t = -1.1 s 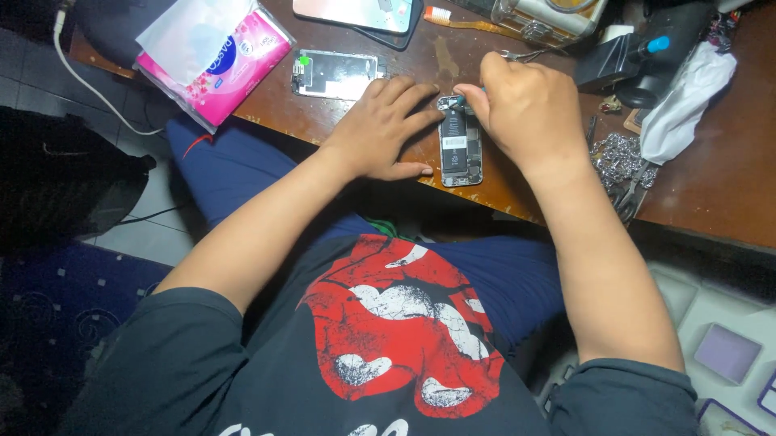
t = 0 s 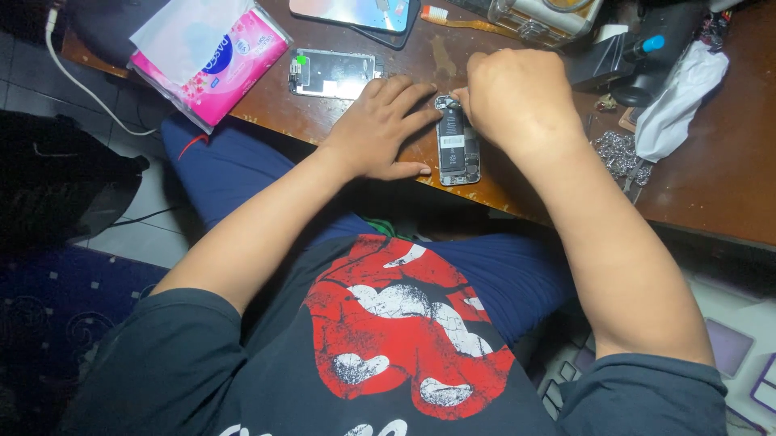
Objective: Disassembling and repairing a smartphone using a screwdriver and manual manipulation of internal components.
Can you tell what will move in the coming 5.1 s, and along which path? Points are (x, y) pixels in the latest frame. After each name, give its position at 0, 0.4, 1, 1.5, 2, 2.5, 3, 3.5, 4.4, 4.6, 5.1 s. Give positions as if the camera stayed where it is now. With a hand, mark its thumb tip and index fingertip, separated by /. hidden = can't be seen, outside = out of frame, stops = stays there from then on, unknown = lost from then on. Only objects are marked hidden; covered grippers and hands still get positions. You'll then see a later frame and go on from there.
opened smartphone body with exposed battery: (458, 142) (458, 142) (458, 142) (458, 142) (460, 139) (464, 139) (477, 151) (468, 145) stops
blue precision screwdriver: hidden hidden hidden (542, 107) (514, 140) (530, 135) (556, 131) (501, 125) (478, 129) stops
left hand: (429, 169)/(436, 112) (430, 170)/(436, 111) (430, 171)/(436, 110) (430, 172)/(438, 109) (458, 151)/(439, 95) (438, 150)/(448, 103) (448, 156)/(490, 87) (445, 157)/(458, 97) (444, 152)/(455, 102) stops
right hand: (460, 90)/(488, 81) (452, 86)/(484, 87) (456, 97)/(479, 85) (539, 111)/(548, 98) (527, 138)/(516, 131) (548, 137)/(536, 127) (574, 133)/(566, 116) (480, 133)/(523, 101) (463, 139)/(495, 110) (461, 141)/(494, 112) (470, 129)/(484, 106)

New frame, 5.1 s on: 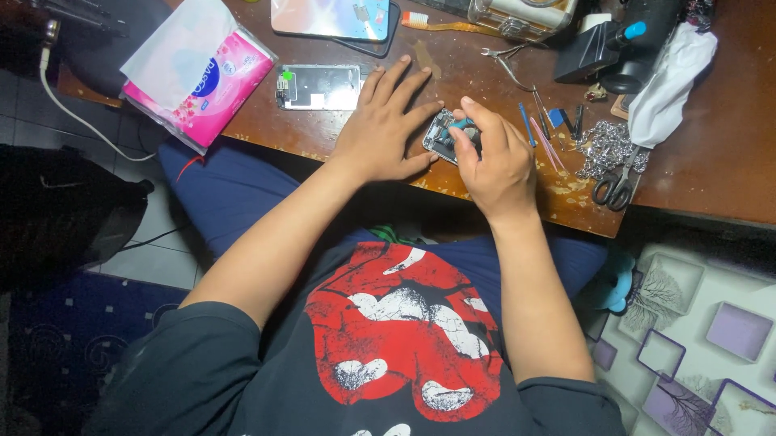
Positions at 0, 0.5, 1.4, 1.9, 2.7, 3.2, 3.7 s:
blue precision screwdriver: (461, 125) (465, 124) (473, 122) (530, 132) (530, 135) (540, 131) (551, 138)
left hand: (434, 154)/(441, 103) (432, 155)/(440, 104) (441, 159)/(442, 101) (352, 53)/(349, 26) (359, 56)/(353, 19) (387, 72)/(388, 71) (465, 138)/(465, 129)
right hand: (456, 128)/(467, 104) (434, 138)/(462, 130) (472, 131)/(478, 114) (537, 135)/(532, 122) (537, 137)/(531, 125) (548, 134)/(545, 123) (521, 139)/(622, 138)

